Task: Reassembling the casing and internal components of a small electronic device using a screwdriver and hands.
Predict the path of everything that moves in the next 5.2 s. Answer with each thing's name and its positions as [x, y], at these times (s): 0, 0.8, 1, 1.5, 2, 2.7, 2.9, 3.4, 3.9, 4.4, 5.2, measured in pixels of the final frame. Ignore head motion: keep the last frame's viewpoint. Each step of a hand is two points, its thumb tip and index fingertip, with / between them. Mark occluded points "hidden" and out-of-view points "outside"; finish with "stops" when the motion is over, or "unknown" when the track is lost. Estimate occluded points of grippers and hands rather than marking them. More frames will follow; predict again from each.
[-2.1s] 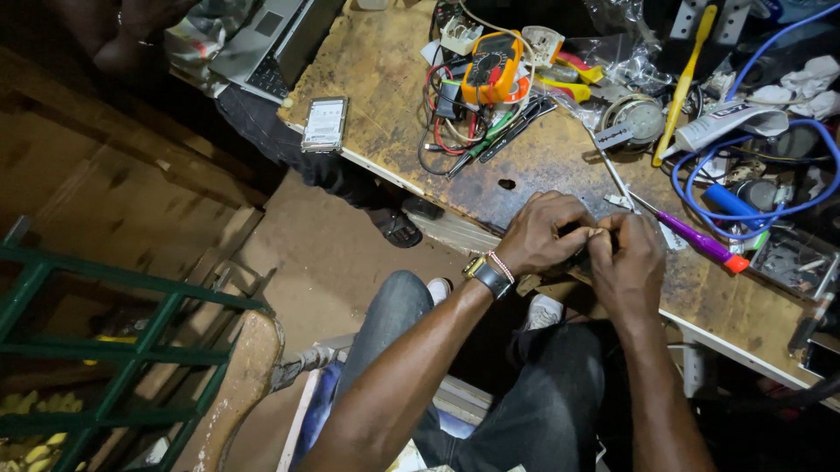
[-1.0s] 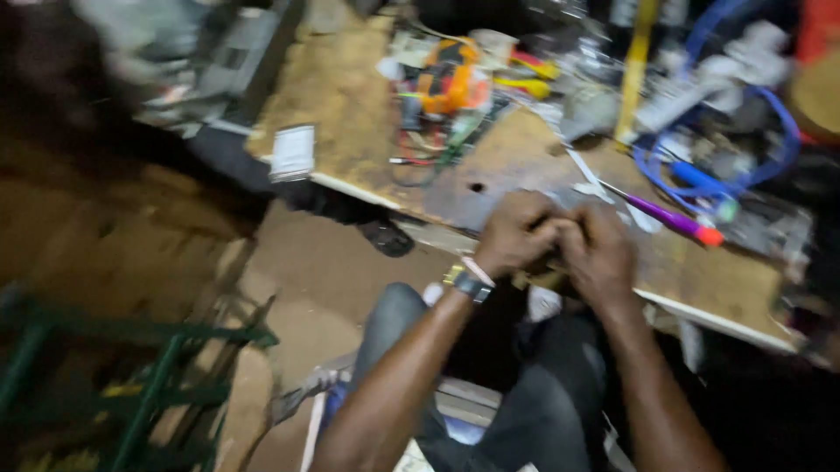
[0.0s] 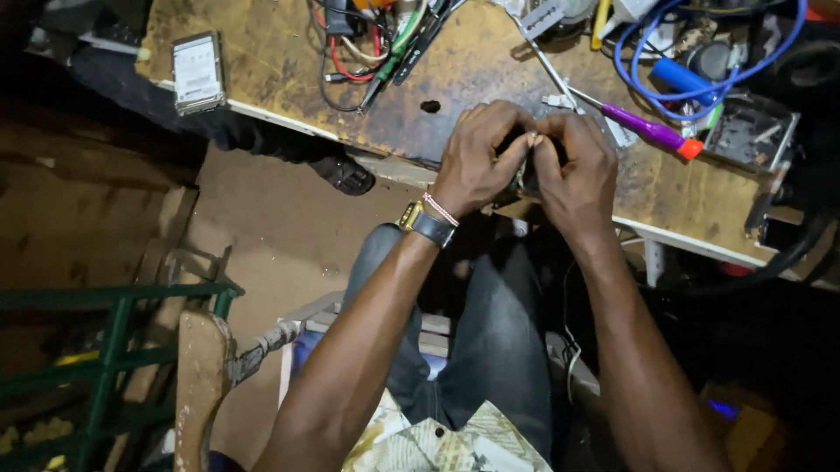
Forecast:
left hand: [536, 138]/[533, 129] [537, 136]/[528, 126] [535, 137]/[533, 122] [535, 131]/[534, 122] [539, 133]/[536, 120] [538, 132]/[542, 108] [537, 132]/[542, 110] [533, 128]/[545, 117] [537, 128]/[543, 116] [523, 143]/[522, 144] [532, 146]/[533, 133]
right hand: [543, 135]/[538, 129] [542, 142]/[540, 129] [544, 142]/[542, 129] [549, 143]/[547, 121] [548, 143]/[543, 119] [546, 141]/[551, 128] [549, 145]/[556, 135] [544, 139]/[548, 126] [544, 146]/[552, 122] [544, 150]/[545, 136] [536, 146]/[535, 144]

